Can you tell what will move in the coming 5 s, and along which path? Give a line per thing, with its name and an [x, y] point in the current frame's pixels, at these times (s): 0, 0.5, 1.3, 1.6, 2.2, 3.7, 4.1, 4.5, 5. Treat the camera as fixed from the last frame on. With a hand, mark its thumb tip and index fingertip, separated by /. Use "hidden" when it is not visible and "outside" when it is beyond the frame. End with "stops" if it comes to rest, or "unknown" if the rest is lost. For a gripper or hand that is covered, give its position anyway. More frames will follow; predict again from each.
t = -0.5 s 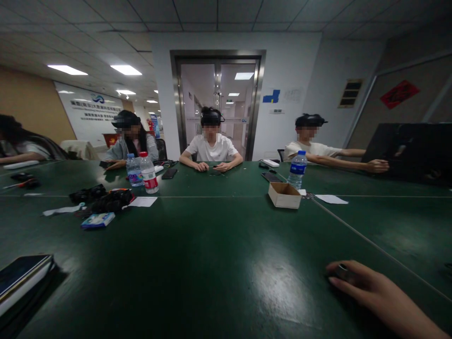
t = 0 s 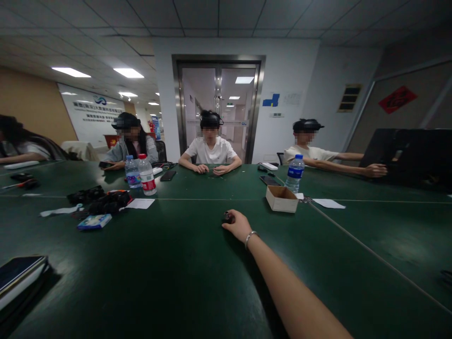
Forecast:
small black device with metal tip: [228, 218] [221, 213] [215, 213] stops
right hand: [224, 225]/[225, 216] [216, 218]/[217, 212] [218, 217]/[216, 210] [220, 214]/[217, 209] [219, 213]/[219, 207] [221, 210]/[221, 210] stops

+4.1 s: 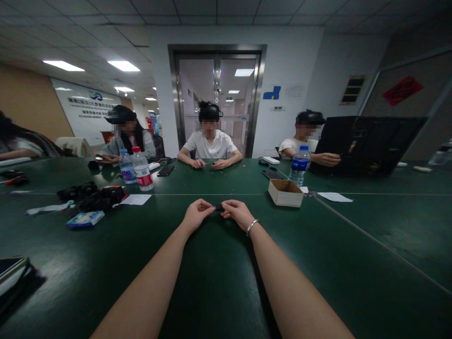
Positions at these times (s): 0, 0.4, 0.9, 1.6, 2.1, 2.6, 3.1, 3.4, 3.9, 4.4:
left hand: [215, 209]/[210, 207] [213, 204]/[211, 202] [210, 199]/[212, 211] [214, 206]/[212, 201] [214, 208]/[212, 200] [215, 213]/[213, 201] [213, 206]/[215, 204] [213, 205]/[216, 203] [213, 206]/[212, 198] [211, 203]/[214, 201]

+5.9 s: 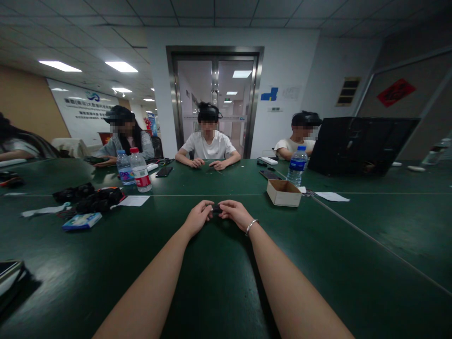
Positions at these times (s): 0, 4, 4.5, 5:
right hand: [220, 208]/[219, 205] [289, 246]/[280, 226] [209, 212]/[212, 208] [212, 212]/[214, 206]

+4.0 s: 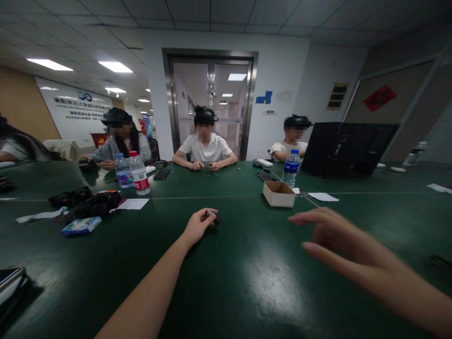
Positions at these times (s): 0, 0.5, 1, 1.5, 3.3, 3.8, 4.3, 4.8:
right hand: [285, 244]/[277, 226] [209, 214]/[212, 210] [212, 214]/[214, 208] [216, 210]/[215, 208] unknown

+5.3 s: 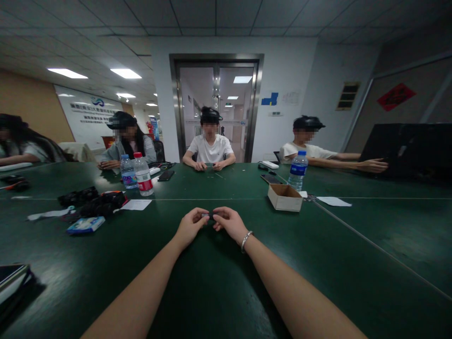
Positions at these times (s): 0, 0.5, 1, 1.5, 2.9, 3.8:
right hand: [212, 217]/[213, 212] [215, 219]/[218, 211] [219, 209]/[219, 212] [218, 211]/[219, 212] stops

